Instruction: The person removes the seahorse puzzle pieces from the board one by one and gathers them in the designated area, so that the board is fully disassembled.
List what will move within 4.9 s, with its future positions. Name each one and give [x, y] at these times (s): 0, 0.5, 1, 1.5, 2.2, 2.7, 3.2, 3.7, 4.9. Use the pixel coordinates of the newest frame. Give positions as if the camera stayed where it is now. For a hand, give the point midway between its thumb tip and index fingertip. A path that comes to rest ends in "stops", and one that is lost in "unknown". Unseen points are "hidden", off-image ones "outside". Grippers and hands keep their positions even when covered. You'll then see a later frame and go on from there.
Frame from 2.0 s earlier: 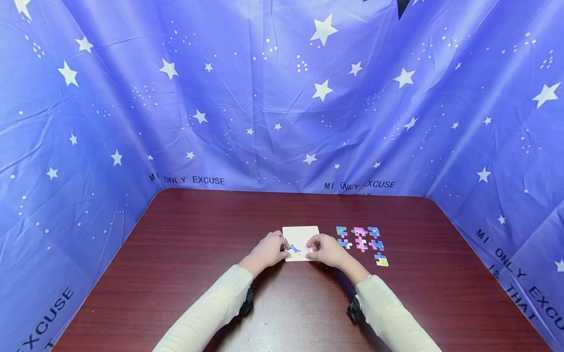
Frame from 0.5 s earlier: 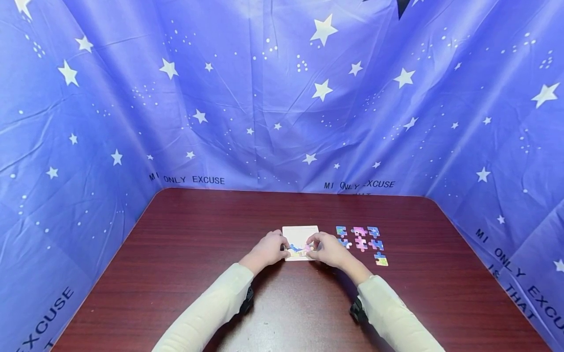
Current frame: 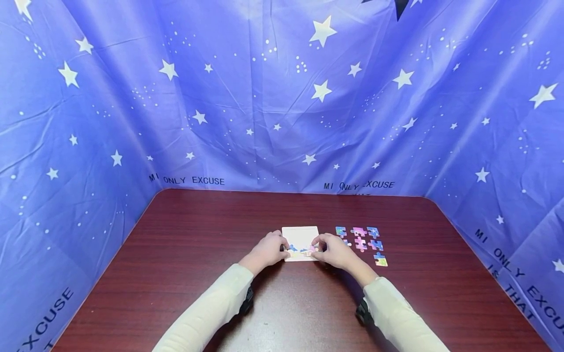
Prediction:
pink and white puzzle piece: [310, 251] [315, 252] [322, 252] [327, 252] [335, 253] [341, 253] [346, 253] [352, 254] [364, 257]
right hand: [316, 252] [322, 254] [328, 253] [333, 254] [342, 254] [347, 254] [353, 255] [359, 256] [371, 259]

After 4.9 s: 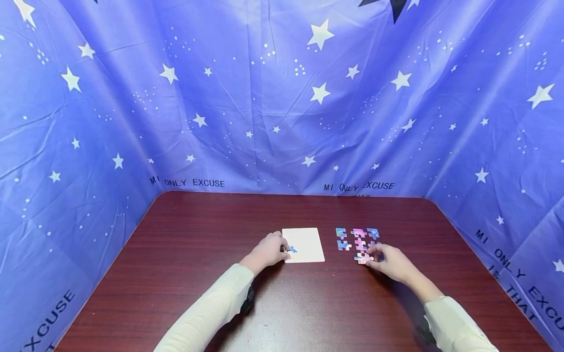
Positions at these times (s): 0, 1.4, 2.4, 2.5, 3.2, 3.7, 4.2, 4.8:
right hand: [371, 260] [371, 262] [371, 258] [370, 257] [357, 253] [342, 251] [329, 251] [310, 252]

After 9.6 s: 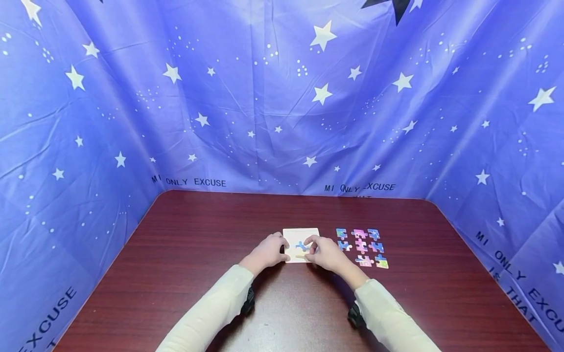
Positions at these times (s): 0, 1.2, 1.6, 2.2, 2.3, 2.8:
blue and yellow corner puzzle piece: [301, 250] [325, 253] [332, 256] [344, 259] [346, 260] hidden
right hand: [308, 252] [333, 257] [341, 259] [353, 263] [355, 264] unknown

